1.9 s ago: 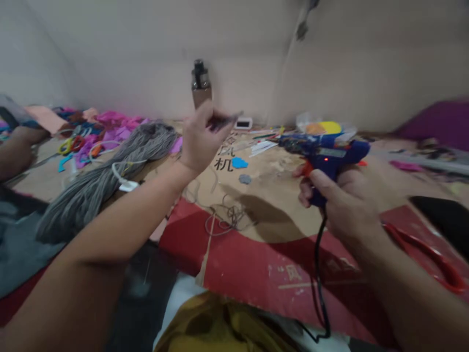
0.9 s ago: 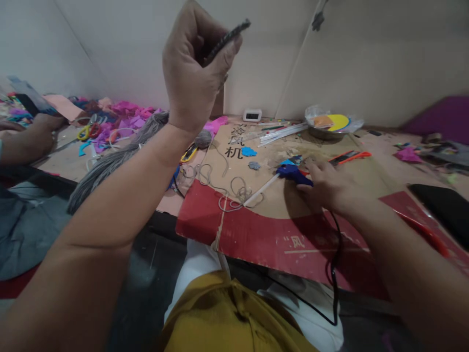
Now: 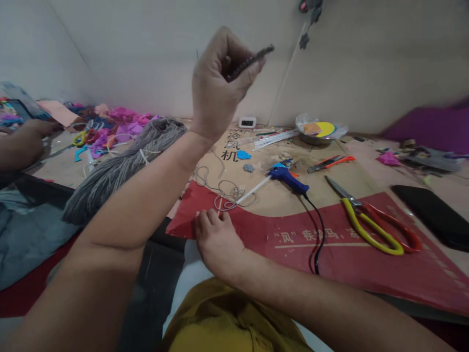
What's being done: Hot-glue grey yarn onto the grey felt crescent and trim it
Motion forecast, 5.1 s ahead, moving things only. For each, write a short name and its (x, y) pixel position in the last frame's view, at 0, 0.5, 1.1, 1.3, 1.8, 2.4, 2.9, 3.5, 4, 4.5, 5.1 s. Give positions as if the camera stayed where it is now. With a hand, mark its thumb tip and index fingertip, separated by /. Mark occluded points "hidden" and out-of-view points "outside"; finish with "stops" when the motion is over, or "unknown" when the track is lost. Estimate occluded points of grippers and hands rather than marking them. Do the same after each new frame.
grey felt crescent: (247, 65) (268, 105) (236, 114) (242, 122) (250, 130) (256, 130) stops
blue hot glue gun: (284, 177) (284, 177) (278, 164) (276, 168) (328, 133) (319, 139) (316, 140) (319, 141) stops
loose strand of grey yarn: (224, 191) (231, 190) (228, 187) (231, 184) stops
left hand: (266, 61)/(248, 67) (283, 102)/(272, 106) (246, 110)/(241, 110) (251, 120)/(249, 118) (252, 134)/(256, 133) (255, 136)/(263, 131) (254, 133)/(259, 128) stops

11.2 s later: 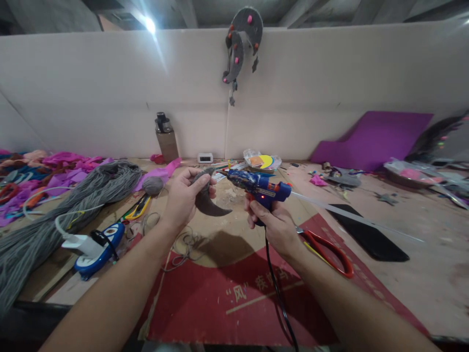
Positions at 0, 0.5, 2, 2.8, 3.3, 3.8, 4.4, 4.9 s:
grey felt crescent: (204, 199) (204, 202) (203, 209) (202, 201) (202, 201) (206, 202) (213, 195) (224, 203)
blue hot glue gun: (262, 187) (262, 187) (260, 191) (266, 183) (265, 187) (246, 201) (254, 220) (254, 220)
loose strand of grey yarn: (183, 246) (184, 247) (186, 247) (187, 247) (187, 246) (188, 245) (191, 247) (197, 247)
left hand: (211, 175)/(204, 176) (212, 174)/(205, 178) (210, 174)/(208, 184) (210, 183)/(205, 179) (211, 183)/(210, 181) (218, 189)/(214, 184) (225, 198)/(218, 192) (230, 210)/(229, 204)
right hand: (249, 199)/(245, 202) (250, 199)/(246, 203) (248, 206)/(242, 208) (253, 194)/(250, 198) (253, 193)/(253, 195) (241, 200)/(242, 204) (250, 192)/(244, 193) (244, 200)/(240, 196)

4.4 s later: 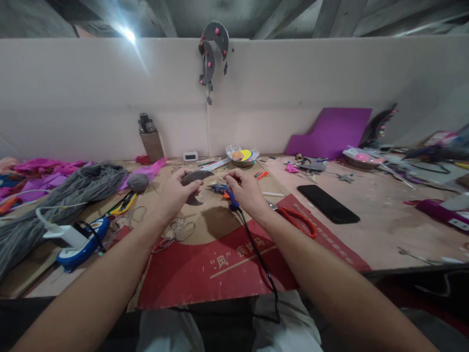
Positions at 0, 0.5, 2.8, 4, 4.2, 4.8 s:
grey felt crescent: (193, 180) (204, 187) (182, 174) (189, 177) stops
scissors with yellow and red handles: (287, 215) (287, 215) (290, 193) (236, 192) stops
left hand: (204, 181)/(197, 178) (210, 193)/(209, 188) (189, 174)/(186, 171) (200, 181)/(195, 176) (200, 182)/(196, 178) (200, 184)/(198, 179)
right hand: (226, 176)/(223, 179) (221, 182)/(217, 179) (289, 217)/(277, 183) (239, 196)/(235, 185) stops

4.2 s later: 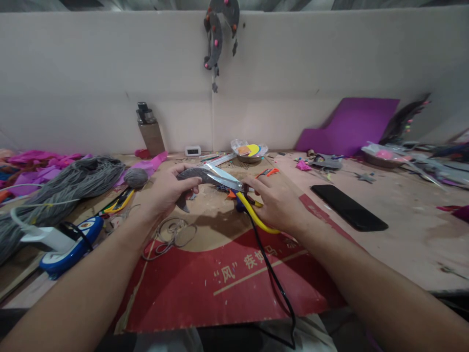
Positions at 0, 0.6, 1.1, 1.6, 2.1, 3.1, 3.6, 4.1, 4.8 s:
grey felt crescent: (191, 174) (191, 175) (192, 176) (192, 179) (193, 179) (199, 180) (199, 181) (205, 184) (206, 180)
left hand: (203, 180)/(198, 175) (202, 181)/(201, 176) (204, 181)/(199, 177) (205, 186)/(205, 178) (207, 186)/(205, 178) (196, 182)/(200, 178) (202, 184)/(207, 178) (205, 187)/(207, 184) (202, 183)/(202, 179)
right hand: (247, 199)/(241, 183) (245, 199)/(239, 182) (249, 202)/(239, 182) (246, 205)/(236, 185) (248, 207)/(237, 186) (258, 197)/(249, 184) (243, 195)/(239, 181) (244, 196)/(240, 182) (248, 193)/(244, 179)

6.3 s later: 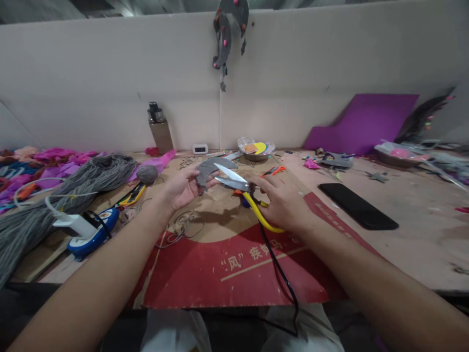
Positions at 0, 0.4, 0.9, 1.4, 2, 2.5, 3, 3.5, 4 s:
grey felt crescent: (206, 170) (208, 169) (209, 171) (209, 176) (209, 177) (208, 174) (220, 171) (217, 171) (206, 161)
scissors with yellow and red handles: (248, 191) (245, 195) (245, 197) (244, 198) (245, 200) (246, 199) (251, 184) (251, 183) (257, 181)
left hand: (201, 173)/(209, 161) (206, 175)/(203, 155) (207, 178)/(204, 157) (207, 181)/(207, 163) (208, 183)/(213, 165) (206, 180)/(212, 165) (215, 181)/(221, 160) (213, 181)/(213, 171) (205, 179)/(201, 173)
right hand: (252, 197)/(247, 181) (247, 203)/(243, 187) (250, 203)/(244, 189) (249, 205)/(243, 190) (247, 205)/(242, 192) (246, 204)/(244, 189) (243, 193)/(243, 179) (249, 192)/(248, 176) (253, 191)/(252, 173)

